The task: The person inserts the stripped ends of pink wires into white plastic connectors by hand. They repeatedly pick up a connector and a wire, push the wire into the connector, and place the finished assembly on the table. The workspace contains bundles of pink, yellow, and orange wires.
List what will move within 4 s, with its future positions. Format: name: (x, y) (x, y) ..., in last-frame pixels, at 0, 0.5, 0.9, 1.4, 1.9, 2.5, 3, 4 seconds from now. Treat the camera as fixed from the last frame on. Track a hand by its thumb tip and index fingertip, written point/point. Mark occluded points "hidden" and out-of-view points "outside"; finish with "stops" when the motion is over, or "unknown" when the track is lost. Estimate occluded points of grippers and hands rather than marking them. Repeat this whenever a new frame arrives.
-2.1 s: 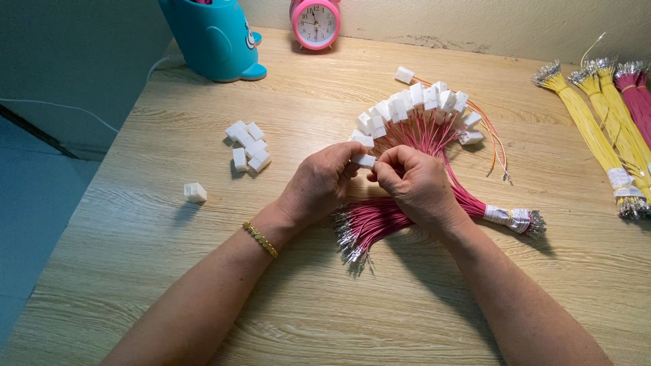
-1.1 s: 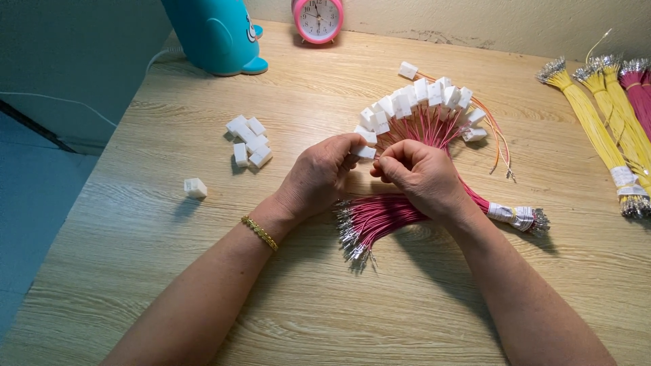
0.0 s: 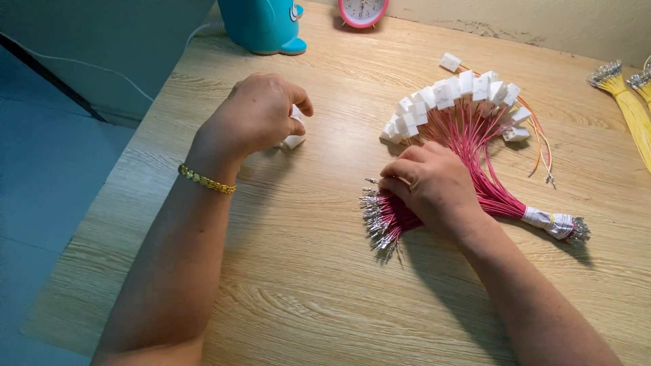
white plastic connector: hidden hidden (302, 132) (385, 117) (385, 126) (383, 131) (391, 136) (398, 143)
pink wire: (378, 183) (388, 173) (405, 145) (411, 143) (417, 133) (417, 134) (414, 143) (412, 149)
left hand: (298, 131)/(306, 117) (301, 148)/(305, 122) (304, 152)/(306, 132) (387, 127)/(390, 97) (376, 124)/(387, 116) (376, 125)/(383, 113) (385, 142)/(393, 122) (394, 153)/(399, 132)
right hand: (384, 180)/(388, 175) (387, 175)/(397, 175) (411, 149)/(410, 145) (419, 140)/(417, 141) (425, 133)/(424, 137) (422, 136)/(420, 141) (421, 149)/(419, 151) (420, 157)/(418, 156)

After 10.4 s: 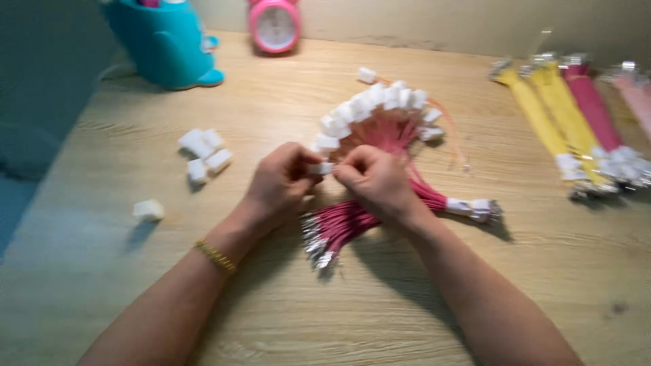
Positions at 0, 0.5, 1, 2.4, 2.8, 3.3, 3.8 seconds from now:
white plastic connector: (320, 168) (309, 169) (355, 166) (309, 181) (308, 182) (338, 171) (321, 179)
pink wire: (335, 168) (299, 170) (355, 170) (337, 173) stops
left hand: (320, 173)/(317, 154) (274, 176)/(268, 157) (342, 173)/(341, 157) (331, 181)/(323, 166) stops
right hand: (339, 170)/(338, 168) (305, 176)/(302, 174) (352, 173)/(351, 171) (337, 177)/(337, 177) (338, 176)/(336, 176) stops

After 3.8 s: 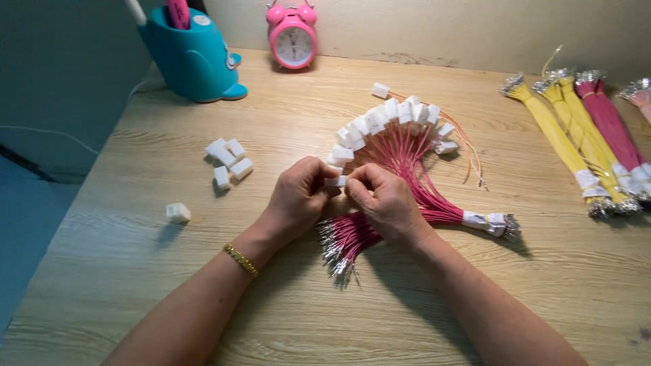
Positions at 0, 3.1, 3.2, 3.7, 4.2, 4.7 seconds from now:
white plastic connector: (337, 182) (322, 212) stops
pink wire: hidden (417, 208) (389, 205) (337, 199) stops
left hand: (342, 188)/(335, 176) (395, 165)/(394, 169) (368, 174)/(361, 179) (330, 192)/(329, 190) (322, 189)/(325, 191) (322, 192)/(322, 195)
right hand: (347, 182)/(344, 182) (421, 210)/(425, 204) (393, 209)/(395, 202) (342, 203)/(342, 198) (340, 206)/(339, 202) (341, 199)/(338, 197)

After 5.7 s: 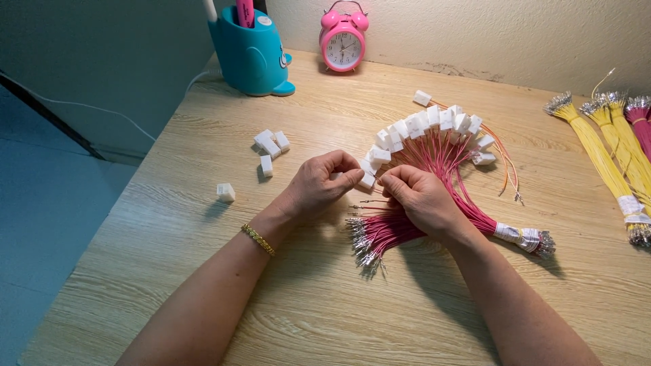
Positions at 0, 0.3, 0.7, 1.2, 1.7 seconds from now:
white plastic connector: hidden hidden (343, 161) (357, 151) (353, 130)
pink wire: (378, 179) (372, 183) (378, 176) (404, 148) (373, 143)
left hand: (363, 174)/(361, 174) (370, 178)/(371, 172) (347, 169)/(354, 149) (362, 157)/(364, 134) (350, 138)/(352, 117)
right hand: (383, 178)/(379, 186) (378, 185)/(376, 186) (380, 179)/(374, 180) (402, 151)/(398, 149) (377, 145)/(373, 148)

